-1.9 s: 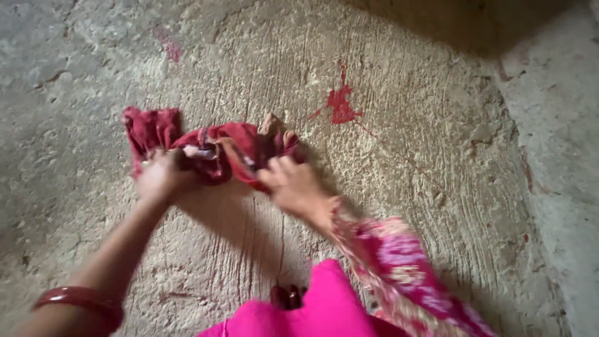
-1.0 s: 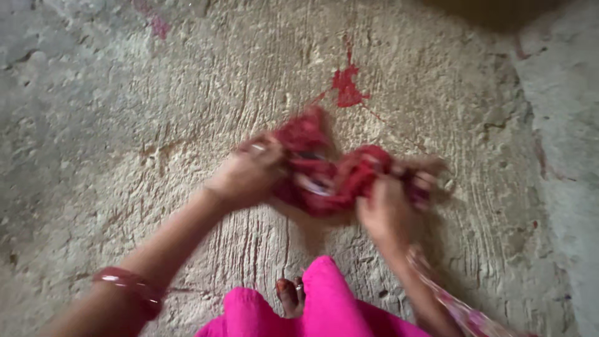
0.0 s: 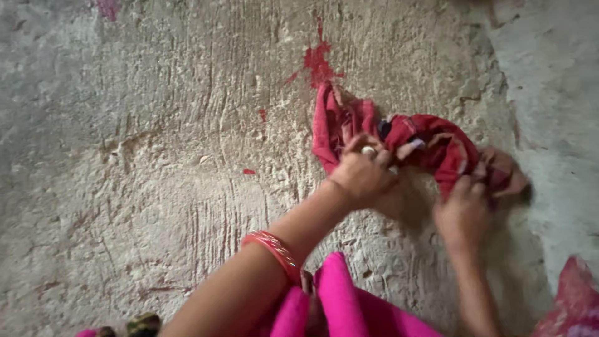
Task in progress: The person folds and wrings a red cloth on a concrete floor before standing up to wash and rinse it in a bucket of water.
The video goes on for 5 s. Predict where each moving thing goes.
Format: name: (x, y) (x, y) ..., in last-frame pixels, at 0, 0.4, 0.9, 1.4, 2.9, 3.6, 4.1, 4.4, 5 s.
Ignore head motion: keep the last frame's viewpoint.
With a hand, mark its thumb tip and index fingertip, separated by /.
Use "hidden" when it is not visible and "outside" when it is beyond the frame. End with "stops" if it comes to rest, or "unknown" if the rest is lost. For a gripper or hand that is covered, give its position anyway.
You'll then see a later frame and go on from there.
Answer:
red cloth: (412, 146) (261, 104) (175, 108) (369, 112) (155, 135) (174, 119) (170, 114) (166, 135) (416, 197)
left hand: (381, 182)/(389, 169) (226, 145)/(229, 126) (212, 144)/(174, 136) (341, 167)/(344, 151) (143, 197)/(136, 191) (169, 175)/(170, 168) (176, 166)/(177, 162) (175, 177)/(174, 172) (380, 256)/(385, 243)
right hand: (444, 192)/(472, 172) (271, 138)/(284, 122) (234, 115)/(214, 105) (435, 135)/(451, 112) (202, 170)/(187, 137) (224, 159)/(227, 150) (208, 153)/(216, 147) (219, 164)/(204, 143) (472, 218)/(491, 196)

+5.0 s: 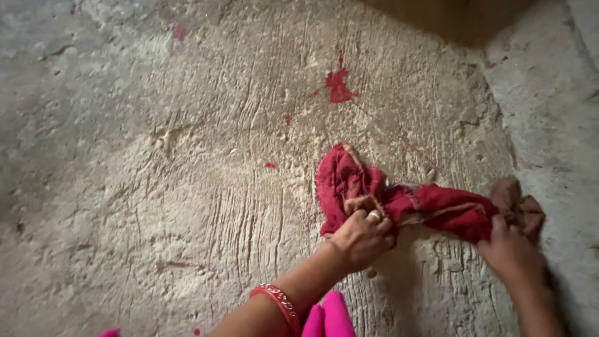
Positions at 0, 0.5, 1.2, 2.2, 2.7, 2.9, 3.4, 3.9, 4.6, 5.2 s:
red cloth: (416, 203) (236, 170) (425, 206) (310, 155) (352, 208) (335, 211) (364, 167) (287, 143) (384, 234) (279, 163)
left hand: (380, 251)/(385, 240) (209, 195)/(207, 187) (394, 246)/(402, 238) (297, 186)/(294, 166) (335, 257)/(347, 247) (329, 262)/(331, 254) (371, 189)/(365, 128) (263, 174)/(280, 154) (391, 275)/(410, 271) (263, 184)/(271, 161)
right hand: (471, 228)/(489, 210) (277, 194)/(272, 190) (498, 231)/(510, 215) (399, 164)/(407, 145) (376, 267)/(387, 255) (353, 280)/(361, 260) (434, 190)/(462, 156) (298, 182)/(296, 158) (462, 273)/(469, 249) (278, 190)/(290, 166)

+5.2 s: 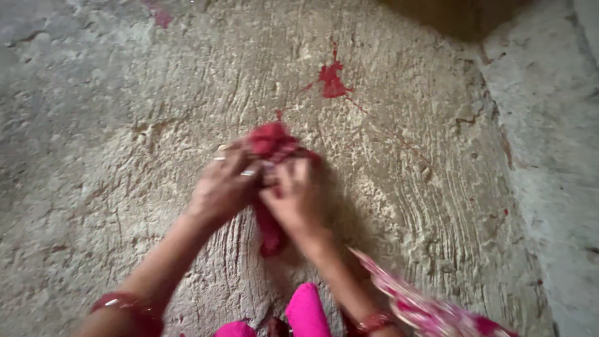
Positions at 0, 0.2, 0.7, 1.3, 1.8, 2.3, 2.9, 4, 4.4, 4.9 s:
red cloth: (271, 164) (214, 177) (357, 190) (199, 143) (164, 203) (276, 155) outside outside outside (73, 210)
left hand: (254, 186)/(263, 162) (204, 202)/(195, 177) (344, 230)/(368, 212) (174, 166)/(186, 144) (168, 214)/(149, 211) (228, 177)/(238, 171) outside outside (12, 248)/outside (50, 250)/(57, 234)
right hand: (270, 192)/(282, 167) (214, 209)/(219, 174) (427, 217)/(438, 199) (225, 155)/(233, 138) (196, 201)/(184, 194) (328, 173)/(330, 150) outside outside (52, 197)/(40, 189) (138, 196)/(134, 176)

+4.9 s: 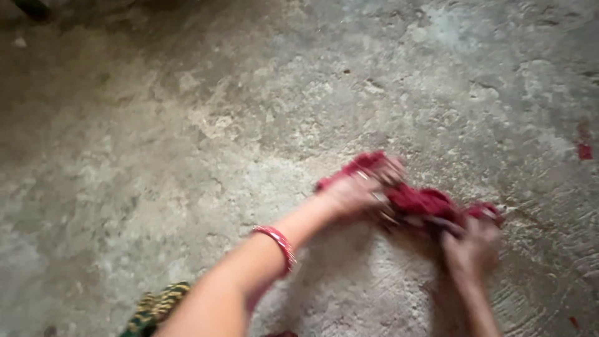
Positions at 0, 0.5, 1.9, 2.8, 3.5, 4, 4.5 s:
red cloth: (404, 197) (259, 159) (348, 165) (367, 217) hidden hidden hidden
left hand: (376, 206)/(384, 200) (252, 171)/(254, 154) (343, 178)/(363, 164) (360, 215)/(365, 201) unknown
right hand: (447, 232)/(460, 219) (331, 188)/(327, 178) (402, 193)/(410, 181) (401, 245)/(409, 221) unknown

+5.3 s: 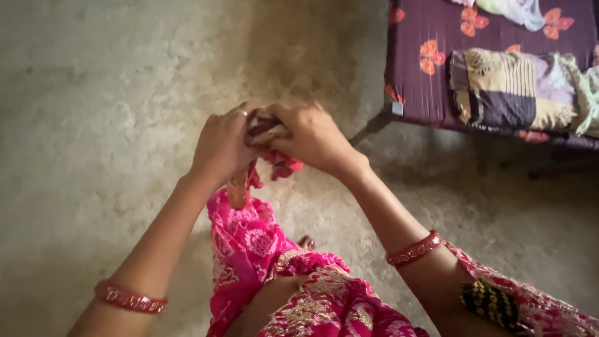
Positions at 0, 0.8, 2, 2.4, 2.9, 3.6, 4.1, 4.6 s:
red cloth: (264, 154) outside outside outside outside outside outside outside
left hand: (273, 147)/(262, 112) outside outside outside outside outside outside outside
right hand: (273, 139)/(270, 112) outside outside outside outside outside outside outside

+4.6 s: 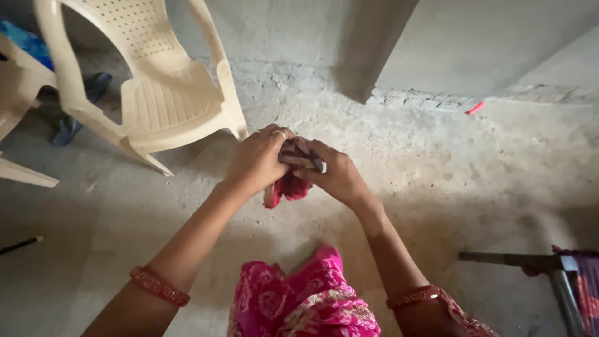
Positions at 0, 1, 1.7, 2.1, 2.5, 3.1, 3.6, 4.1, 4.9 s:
red cloth: (292, 173) (294, 168) (296, 178) (294, 155) (296, 148) (293, 185) (292, 157) (296, 171) (295, 164)
left hand: (287, 160)/(290, 141) (290, 178)/(293, 171) (294, 185)/(294, 184) (286, 164)/(291, 157) (287, 158)/(291, 147) (291, 183)/(292, 180) (290, 167)/(289, 164) (291, 149)/(287, 148) (288, 141)/(291, 145)
right hand: (298, 176)/(302, 143) (299, 183)/(299, 176) (296, 186)/(296, 186) (298, 165)/(299, 159) (297, 162)/(300, 152) (297, 191)/(296, 191) (292, 160)/(290, 156) (299, 170)/(296, 172) (306, 164)/(297, 166)

